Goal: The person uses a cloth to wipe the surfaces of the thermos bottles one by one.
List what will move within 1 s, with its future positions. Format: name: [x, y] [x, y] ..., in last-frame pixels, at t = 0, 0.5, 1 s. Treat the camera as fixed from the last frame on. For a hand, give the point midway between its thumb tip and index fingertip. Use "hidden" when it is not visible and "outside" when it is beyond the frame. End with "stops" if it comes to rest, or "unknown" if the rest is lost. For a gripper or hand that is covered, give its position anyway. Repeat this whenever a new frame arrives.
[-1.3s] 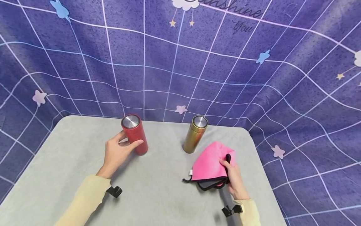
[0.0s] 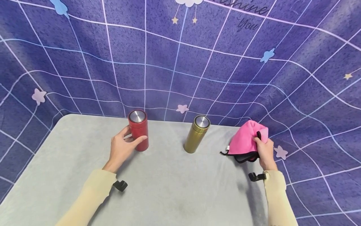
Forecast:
pink cloth with black trim: [247, 141] [233, 140] [228, 149]
right hand: [250, 138] [232, 140] [218, 151]

